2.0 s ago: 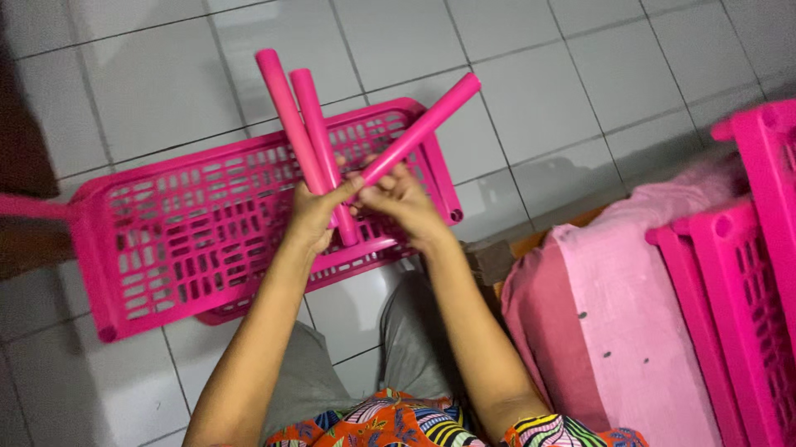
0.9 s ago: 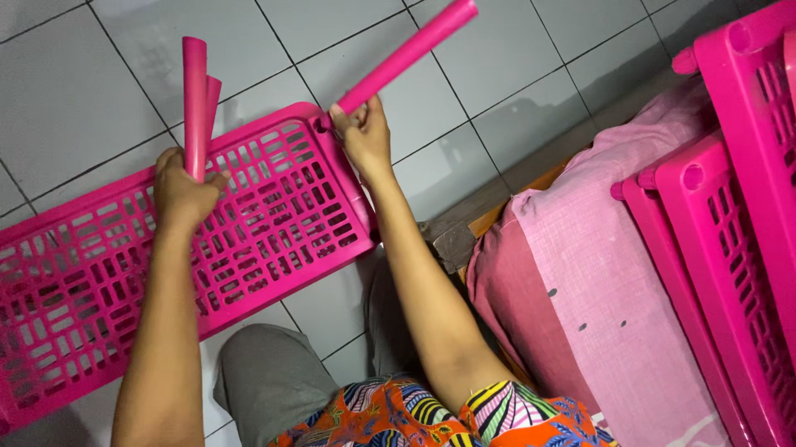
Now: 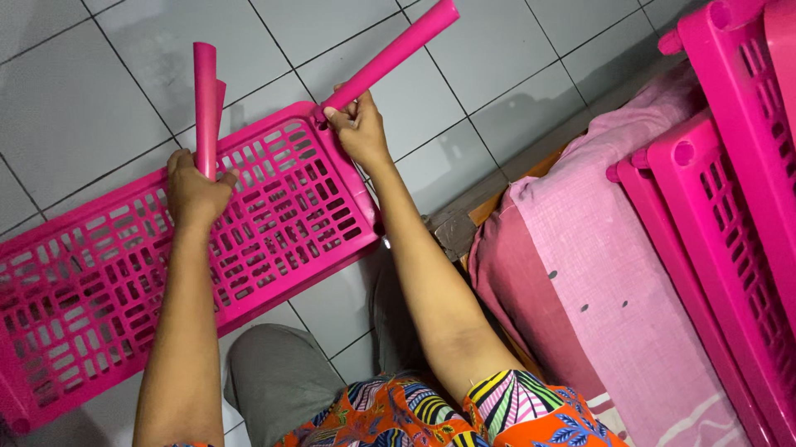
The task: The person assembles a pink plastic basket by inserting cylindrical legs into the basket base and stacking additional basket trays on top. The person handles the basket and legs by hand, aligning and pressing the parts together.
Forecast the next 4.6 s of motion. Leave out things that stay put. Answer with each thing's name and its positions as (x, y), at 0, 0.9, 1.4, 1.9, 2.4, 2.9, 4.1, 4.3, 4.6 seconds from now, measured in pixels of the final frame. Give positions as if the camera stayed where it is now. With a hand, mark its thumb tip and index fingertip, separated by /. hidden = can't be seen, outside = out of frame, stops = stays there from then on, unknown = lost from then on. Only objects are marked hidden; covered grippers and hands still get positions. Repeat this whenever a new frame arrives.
pink plastic basket rack base: (180, 258) (185, 252) (181, 258) (183, 260) (183, 260) (180, 260) (194, 273) stops
pink cylindrical leg: (388, 60) (351, 55) (325, 73) (313, 80) (314, 76) (314, 74) (354, 98) stops
pink cylindrical leg: (205, 109) (210, 107) (212, 110) (214, 112) (214, 112) (211, 110) (277, 293) (283, 305) (297, 277)
pink cylindrical leg: (218, 114) (222, 110) (225, 109) (227, 112) (225, 115) (223, 112) (22, 379) (11, 395) (10, 402)
left hand: (235, 174)/(196, 157) (239, 172)/(195, 154) (241, 173)/(203, 157) (241, 175)/(206, 161) (241, 174)/(206, 162) (240, 174)/(205, 161) (111, 397)/(94, 401) (83, 405)/(63, 410) (77, 397)/(79, 383)
right hand: (328, 110)/(340, 89) (324, 121)/(335, 95) (324, 129)/(329, 103) (317, 133)/(317, 102) (323, 134)/(322, 112) (316, 134)/(325, 109) (272, 283)/(261, 292) (272, 302)/(267, 303) (288, 280)/(288, 281)

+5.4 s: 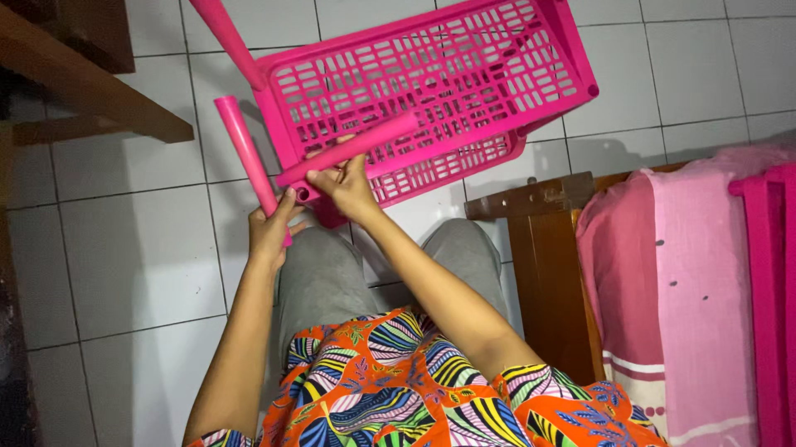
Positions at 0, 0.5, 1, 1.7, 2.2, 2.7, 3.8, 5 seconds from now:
pink plastic basket rack base: (423, 99) (415, 105) (415, 108) (417, 108) (418, 108) (415, 102) (388, 105) (311, 127)
pink cylindrical leg: (348, 149) (345, 137) (339, 132) (289, 149) (263, 164) (269, 174) (83, 155) (83, 155)
pink cylindrical leg: (251, 168) (227, 165) (236, 158) (240, 166) (242, 174) (238, 171) (187, 173) (417, 162)
left hand: (291, 193)/(294, 191) (295, 194)/(281, 177) (290, 193)/(281, 182) (285, 196)/(289, 183) (286, 202)/(291, 191) (285, 199)/(290, 193) (234, 192)/(239, 187) (365, 191)/(371, 195)
right hand: (316, 166)/(336, 138) (308, 170)/(337, 123) (298, 180)/(297, 155) (290, 195)/(293, 175) (291, 201)/(279, 170) (293, 203)/(282, 182) (318, 197)/(317, 147) (388, 190)/(371, 197)

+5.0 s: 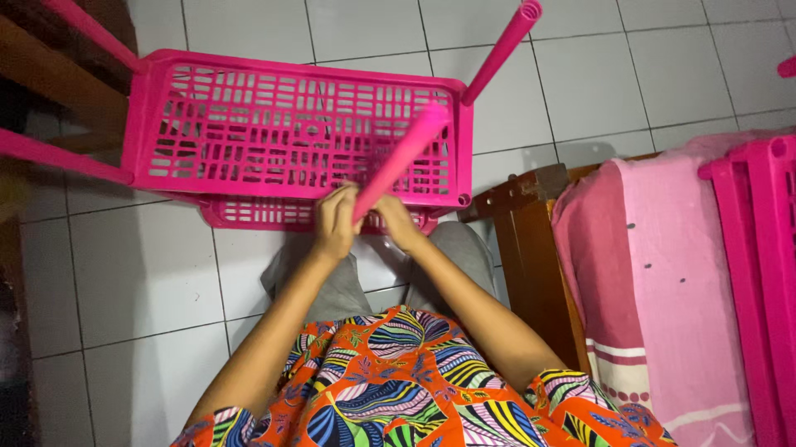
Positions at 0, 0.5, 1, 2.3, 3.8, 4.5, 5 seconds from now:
pink cylindrical leg: (398, 164) (489, 180) (499, 194) (496, 175) (465, 171) (468, 168) (486, 133)
left hand: (349, 192)/(356, 196) (426, 189)/(428, 182) (438, 209)/(437, 194) (437, 199)/(437, 184) (439, 199)/(435, 187) (438, 194)/(439, 182) (449, 168)/(450, 153)
right hand: (374, 192)/(358, 200) (427, 208)/(437, 190) (457, 190)/(472, 177) (451, 195)/(465, 179) (445, 198)/(454, 185) (443, 187)/(459, 174) (459, 157)/(472, 153)

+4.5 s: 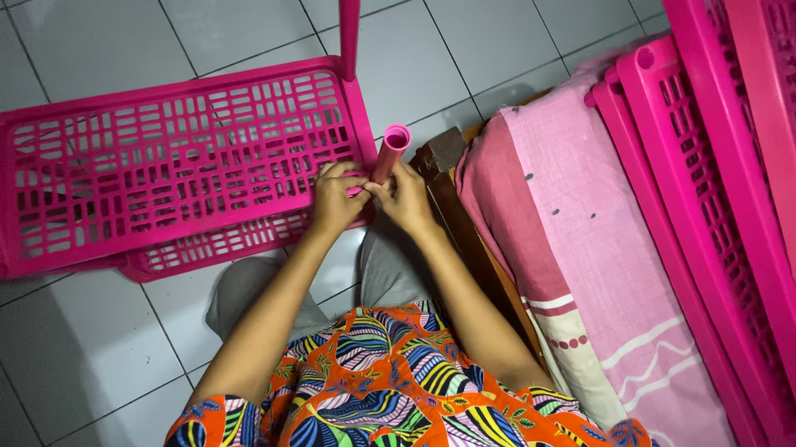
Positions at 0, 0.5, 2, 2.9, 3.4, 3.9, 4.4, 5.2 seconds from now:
pink plastic basket rack base: (184, 168) (190, 159) (218, 232) stops
pink cylindrical leg: (389, 155) (400, 114) (399, 139) (399, 139) (399, 139) (399, 139) (399, 139) (362, 167)
pink basket tray with lighter rim: (765, 99) (765, 99) (765, 99) outside outside outside (48, 52) (66, 102)
left hand: (369, 189)/(367, 177) (373, 160)/(369, 144) (535, 329)/(566, 281) (716, 249)/(759, 164) (786, 208)/(746, 160) (511, 161)/(536, 119) (139, 146)/(95, 89) (84, 193)/(85, 137)
right hand: (368, 182)/(380, 165) (378, 146)/(390, 139) (640, 391)/(660, 341) outside outside (562, 257)/(582, 217) (401, 124)/(461, 64) (342, 173)/(354, 150)

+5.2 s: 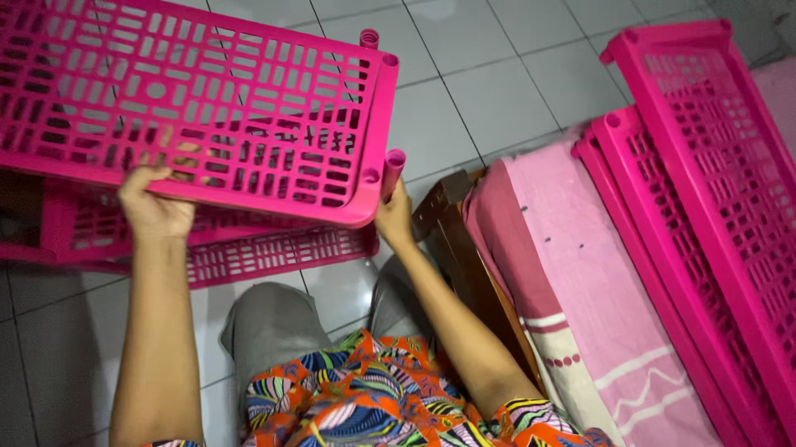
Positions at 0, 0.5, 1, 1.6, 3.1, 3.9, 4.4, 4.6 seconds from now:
pink plastic basket rack base: (211, 238) (192, 259) (209, 256) (269, 252) stops
pink cylindrical leg: (369, 41) (369, 41) (369, 41) hidden (415, 138) stops
pink cylindrical leg: (391, 175) (380, 254) (384, 246) hidden (392, 234) stops
pink basket tray with lighter rim: (162, 99) (181, 140) (178, 151) (160, 107) (186, 104) stops
left hand: (159, 170)/(168, 128) (130, 193)/(153, 158) (175, 222)/(157, 168) (192, 199)/(155, 147) (198, 192)/(176, 140) (192, 181)/(179, 137) (193, 182)/(179, 137) (197, 185)/(179, 136)
right hand: (368, 187)/(380, 169) (364, 262)/(367, 253) (384, 258)/(380, 229) (388, 128)/(422, 89) (409, 98)/(402, 80) (414, 102)/(410, 83) stops

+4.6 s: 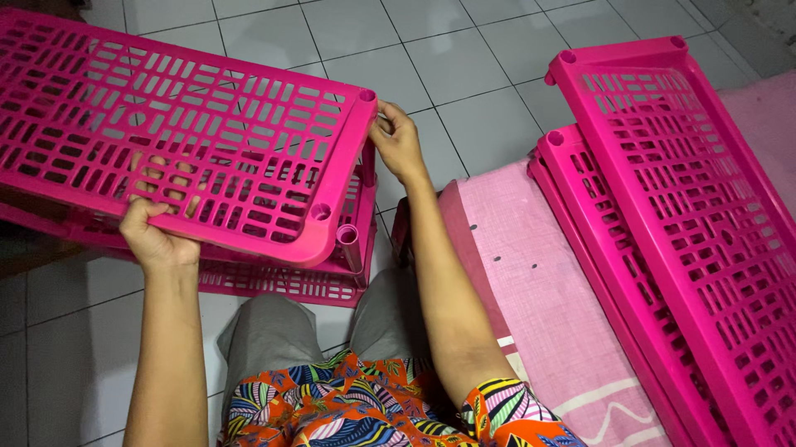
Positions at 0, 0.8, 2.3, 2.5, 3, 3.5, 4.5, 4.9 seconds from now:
pink basket tray with lighter rim: (152, 134) (155, 137) (162, 143) (162, 143) (164, 146) (168, 148) (172, 154) (173, 157)
left hand: (160, 205)/(147, 162) (162, 203)/(141, 155) (148, 198)/(129, 147) (151, 202)/(129, 152) (154, 209)/(139, 166) (168, 216)/(150, 172) (193, 226)/(202, 198) (218, 241)/(223, 208)
right hand: (367, 120)/(368, 101) (358, 226)/(339, 215) (317, 247)/(312, 224) (318, 255)/(316, 227) (335, 227)/(338, 201) (340, 231)/(335, 204) (349, 242)/(341, 215) (343, 249)/(346, 220)

